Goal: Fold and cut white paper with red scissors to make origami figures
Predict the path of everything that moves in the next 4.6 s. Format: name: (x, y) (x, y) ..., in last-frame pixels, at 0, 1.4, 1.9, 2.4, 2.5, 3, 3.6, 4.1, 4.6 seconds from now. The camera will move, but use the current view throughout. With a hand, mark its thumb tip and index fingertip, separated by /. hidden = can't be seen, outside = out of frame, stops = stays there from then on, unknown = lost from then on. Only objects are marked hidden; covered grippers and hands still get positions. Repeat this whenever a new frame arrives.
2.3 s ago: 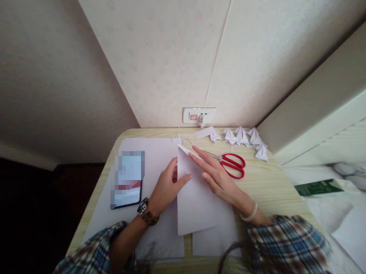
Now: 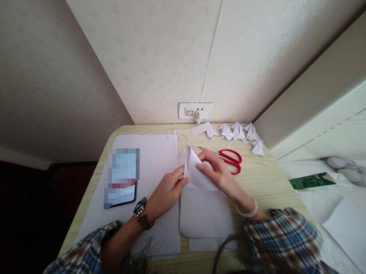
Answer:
left hand: (194, 180)/(187, 184) (192, 179)/(191, 181) (190, 179)/(187, 184) (194, 184)/(194, 178) (195, 184)/(195, 175) (192, 181)/(193, 179) (190, 180)/(188, 186) (190, 177)/(182, 186) (190, 181)/(188, 189)
right hand: (196, 163)/(198, 167) (192, 163)/(197, 170) (192, 164)/(203, 170) (194, 162)/(203, 168) (194, 162)/(204, 168) (194, 161)/(207, 167) (194, 162)/(207, 167) (193, 163)/(207, 168) (196, 159)/(201, 168)

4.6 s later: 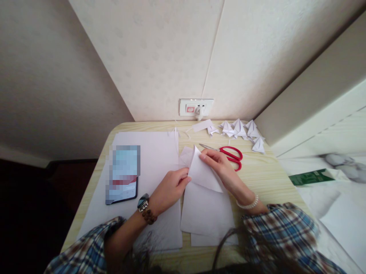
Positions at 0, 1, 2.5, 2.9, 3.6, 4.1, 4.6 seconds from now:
white paper sheet with diagonal folds: (205, 195) (205, 197) (207, 205) (206, 206) (202, 194) (201, 187) (198, 184)
left hand: (192, 177)/(190, 185) (194, 180)/(197, 184) (196, 185)/(199, 189) (196, 184)/(200, 189) (192, 176)/(198, 170) (191, 173)/(196, 170) (188, 170)/(193, 168)
right hand: (199, 155)/(203, 164) (200, 154)/(205, 163) (203, 150)/(204, 155) (205, 150)/(207, 156) (201, 153)/(205, 161) stops

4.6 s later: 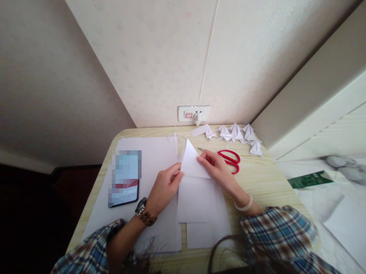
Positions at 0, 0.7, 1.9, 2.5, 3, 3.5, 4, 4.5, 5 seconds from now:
white paper sheet with diagonal folds: (196, 187) (192, 182) (191, 177) (202, 191) (202, 206) (202, 211) (200, 202) (198, 199) (189, 188)
left hand: (186, 173)/(191, 171) (180, 167)/(184, 164) (180, 168)/(183, 167) (188, 177)/(187, 183) (192, 185)/(191, 192) (194, 189)/(192, 196) (191, 183)/(195, 187) (187, 175)/(184, 181) (175, 164)/(174, 171)
right hand: (197, 158)/(203, 165) (199, 157)/(202, 164) (200, 157)/(202, 162) (197, 159)/(204, 165) (198, 160)/(204, 165) (201, 155)/(206, 161) (198, 158)/(205, 168) (194, 162)/(201, 170) (193, 164)/(198, 172)

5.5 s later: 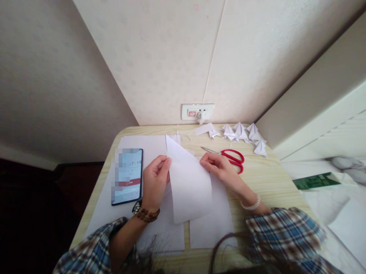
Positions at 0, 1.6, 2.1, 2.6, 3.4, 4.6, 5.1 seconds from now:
white paper sheet with diagonal folds: (189, 181) (200, 154) (200, 161) (188, 150) (202, 185) (187, 176) (185, 180)
left hand: (172, 158)/(171, 165) (184, 165)/(184, 160) (185, 166)/(185, 163) (178, 162)/(175, 158) unknown
right hand: (200, 162)/(204, 169) (220, 148)/(215, 134) (218, 153)/(216, 135) (209, 156)/(200, 160) (205, 168)/(202, 167) (207, 166)/(194, 156) (205, 174)/(189, 173)

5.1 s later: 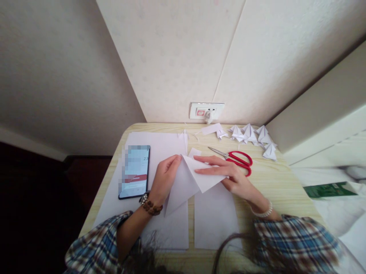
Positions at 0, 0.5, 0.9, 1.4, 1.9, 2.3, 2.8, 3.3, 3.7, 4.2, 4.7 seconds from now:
white paper sheet with diagonal folds: (192, 179) (192, 179) (193, 182) (192, 175) (191, 176) (191, 175) (191, 180) (196, 182) (205, 179) (199, 161) (204, 165)
left hand: (182, 156)/(181, 168) (182, 156)/(183, 168) (183, 155)/(189, 162) (176, 154)/(184, 158) (177, 154)/(184, 160) (176, 154)/(183, 160) (179, 154)/(187, 157) (186, 157)/(192, 157) (191, 163)/(194, 159) (181, 155)/(183, 151) (186, 157)/(188, 153)
right hand: (212, 174)/(196, 172) (213, 173)/(196, 176) (212, 174)/(197, 178) (221, 159)/(217, 148) (217, 171)/(209, 164) (208, 178)/(201, 157) (217, 164)/(201, 160) (217, 163)/(202, 159) (221, 160)/(210, 144) (221, 155)/(213, 160) (209, 158)/(212, 163)

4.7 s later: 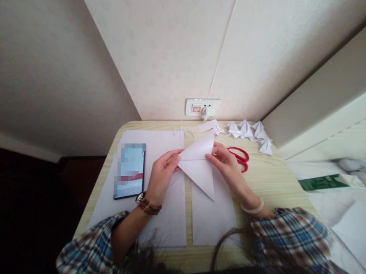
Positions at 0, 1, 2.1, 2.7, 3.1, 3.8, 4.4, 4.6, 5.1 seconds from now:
white paper sheet with diagonal folds: (200, 162) (204, 165) (205, 161) (207, 159) (207, 159) (207, 159) (205, 160) stops
left hand: (182, 155)/(184, 151) (189, 159)/(193, 162) (192, 164)/(193, 159) (192, 160)/(194, 164) (193, 162)/(193, 164) (191, 162)/(193, 162) (189, 161)/(190, 162) (188, 161)/(189, 162) (190, 164)/(189, 165)
right hand: (205, 155)/(208, 160) (207, 156)/(214, 159) (211, 153)/(218, 156) (211, 152)/(219, 155) (211, 152)/(218, 155) (212, 152)/(218, 156) (210, 153)/(216, 155) stops

